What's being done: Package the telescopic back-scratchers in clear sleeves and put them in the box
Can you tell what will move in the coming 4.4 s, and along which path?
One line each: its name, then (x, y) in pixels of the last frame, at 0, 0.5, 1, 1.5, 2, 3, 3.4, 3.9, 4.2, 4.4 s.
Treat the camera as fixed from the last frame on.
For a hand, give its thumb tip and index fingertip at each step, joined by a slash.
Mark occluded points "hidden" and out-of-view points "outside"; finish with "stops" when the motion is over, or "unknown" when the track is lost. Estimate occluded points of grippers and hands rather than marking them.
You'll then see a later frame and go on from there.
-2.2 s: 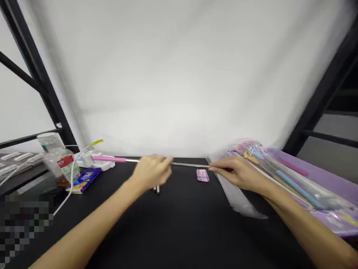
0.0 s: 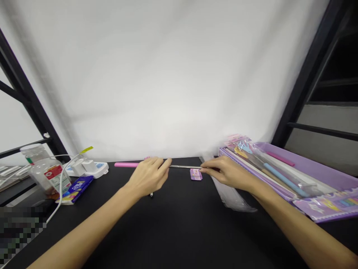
pink telescopic back-scratcher: (165, 166) (153, 156) (157, 167) (178, 170) (185, 174) (180, 173) (180, 172) (172, 170) (170, 169) (167, 168)
clear plastic sleeve: (225, 189) (225, 189) (225, 189) (225, 189) (225, 189) (225, 182) (209, 134) (213, 136) (208, 155) (204, 154)
left hand: (162, 167)/(165, 160) (158, 158)/(158, 158) (189, 174)/(194, 168) (183, 175)/(187, 165) (180, 174)/(184, 172) (173, 176)/(174, 174) (174, 175)/(176, 171) (169, 172)/(169, 169) (167, 171)/(167, 167) (163, 170)/(162, 170)
right hand: (204, 169)/(206, 176) (213, 169)/(219, 170) (204, 172)/(212, 176) (205, 171)/(212, 174) (193, 180)/(199, 182) (220, 169)/(227, 175) (209, 137)/(211, 144) (210, 140)/(213, 150) (198, 151)/(206, 153) (194, 146)/(201, 154)

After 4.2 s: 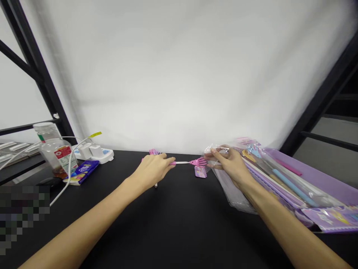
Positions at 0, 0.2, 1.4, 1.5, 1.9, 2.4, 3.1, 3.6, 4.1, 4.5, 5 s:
pink telescopic back-scratcher: (177, 163) (174, 161) (176, 161) (177, 161) (179, 162) (185, 159) (192, 150) (189, 154) (186, 168) (178, 201) (177, 210)
clear plastic sleeve: (218, 153) (213, 152) (197, 151) (195, 152) (196, 154) (203, 149) (190, 155) (187, 159) (185, 175) (177, 204) (176, 212)
left hand: (174, 164)/(174, 161) (171, 163)/(169, 162) (176, 167)/(181, 160) (177, 169)/(182, 163) (177, 168)/(174, 173) (178, 174)/(182, 168) (181, 175)/(170, 182) (183, 183)/(179, 179) (175, 163)/(173, 153) (173, 163)/(169, 152) (177, 178)/(172, 151)
right hand: (209, 148)/(215, 151) (205, 143)/(211, 151) (185, 155)/(185, 154) (185, 159)/(187, 155) (194, 146)/(193, 149) (195, 148)/(195, 149) (187, 152)/(186, 150) (186, 153)/(184, 152) (180, 167)/(181, 165) (172, 197)/(171, 190) (199, 178)/(197, 164)

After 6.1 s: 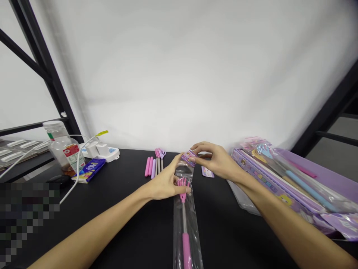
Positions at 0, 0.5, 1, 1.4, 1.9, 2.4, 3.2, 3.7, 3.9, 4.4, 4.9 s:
pink telescopic back-scratcher: (185, 226) (180, 227) (176, 229) (185, 223) (234, 184) (346, 155) (351, 174) (246, 163) stops
clear plastic sleeve: (186, 220) (181, 222) (177, 224) (186, 221) (237, 188) (348, 156) (351, 174) (246, 163) stops
small pink-purple label card: (189, 158) (188, 161) (185, 169) (183, 167) (196, 138) (278, 112) (291, 137) hidden hidden hidden hidden
metal telescopic back-scratcher with purple claw: hidden hidden hidden hidden hidden (164, 168) (164, 168) (164, 168) (164, 168) (171, 170) (182, 166)
left hand: (192, 190)/(187, 152) (193, 191)/(184, 147) (194, 192)/(182, 146) (194, 186)/(180, 145) (190, 151)/(175, 133) (243, 136)/(228, 122) (278, 171)/(276, 166) (167, 150)/(167, 153) (151, 158)/(152, 160) (152, 169)/(150, 168) unknown
right hand: (191, 157)/(192, 159) (190, 161)/(185, 152) (188, 164)/(189, 165) (188, 160)/(196, 158) (201, 176)/(209, 173) (268, 155)/(270, 149) (292, 160)/(292, 159) (190, 167)/(191, 165) (167, 169)/(170, 164) (170, 171)/(171, 162) (180, 168)/(180, 158)

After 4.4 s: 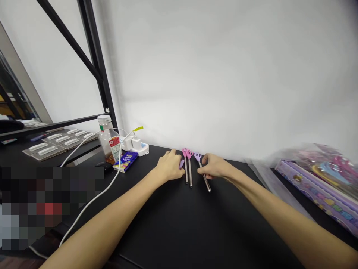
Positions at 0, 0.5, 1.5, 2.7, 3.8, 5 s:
metal telescopic back-scratcher with purple claw: (203, 173) (218, 170) (265, 175) (252, 171) (242, 179) (242, 179)
purple handle grip: (182, 164) (187, 164) (202, 165) (202, 170) (201, 175) (208, 174)
right hand: (202, 173)/(203, 165) (217, 172)/(216, 161) (244, 163)/(237, 165) (246, 159)/(241, 163) unknown

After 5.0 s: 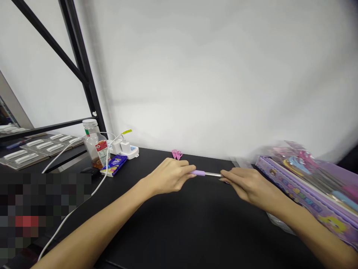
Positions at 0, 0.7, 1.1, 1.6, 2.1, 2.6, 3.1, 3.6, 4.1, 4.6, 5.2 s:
metal telescopic back-scratcher with purple claw: (223, 176) (218, 178) (219, 178) (219, 177) (215, 167) (204, 163) (188, 157) (176, 151) (170, 148) (185, 155) (209, 163)
purple handle grip: (194, 173) (195, 176) (194, 175) (194, 177) (176, 160) (154, 152) (118, 142) (106, 132) (89, 130) (115, 142) (152, 157)
left hand: (194, 175)/(191, 175) (197, 179)/(195, 175) (199, 179)/(195, 176) (206, 179)/(195, 189) (195, 169)/(190, 166) (196, 162)/(194, 161) (190, 156)/(189, 158) (186, 152)/(184, 156) (176, 146)/(175, 150) (188, 155)/(188, 152) (188, 163)/(183, 163)
right hand: (225, 179)/(219, 178) (218, 181)/(215, 178) (218, 181)/(218, 181) (222, 179)/(216, 177) unknown

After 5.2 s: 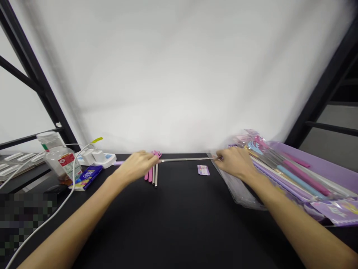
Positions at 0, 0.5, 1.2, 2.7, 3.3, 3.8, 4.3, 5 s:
metal telescopic back-scratcher with purple claw: (182, 159) (196, 158) (193, 167) (172, 155) (175, 161) (192, 162) (186, 159) (187, 149)
purple handle grip: (124, 163) (160, 160) (171, 167) (102, 152) (114, 159) (162, 162) (152, 161) (127, 147)
left hand: (161, 163)/(158, 163) (161, 163)/(158, 160) (169, 167)/(170, 165) (156, 155)/(153, 157) (167, 159)/(163, 162) (160, 163)/(158, 164) (166, 163)/(159, 163) (141, 149)/(140, 151)
right hand: (216, 157)/(221, 162) (219, 158)/(221, 162) (192, 169)/(200, 173) (204, 160)/(217, 164) (197, 163)/(210, 169) (208, 163)/(214, 167) (195, 160)/(203, 164) (228, 152)/(232, 157)

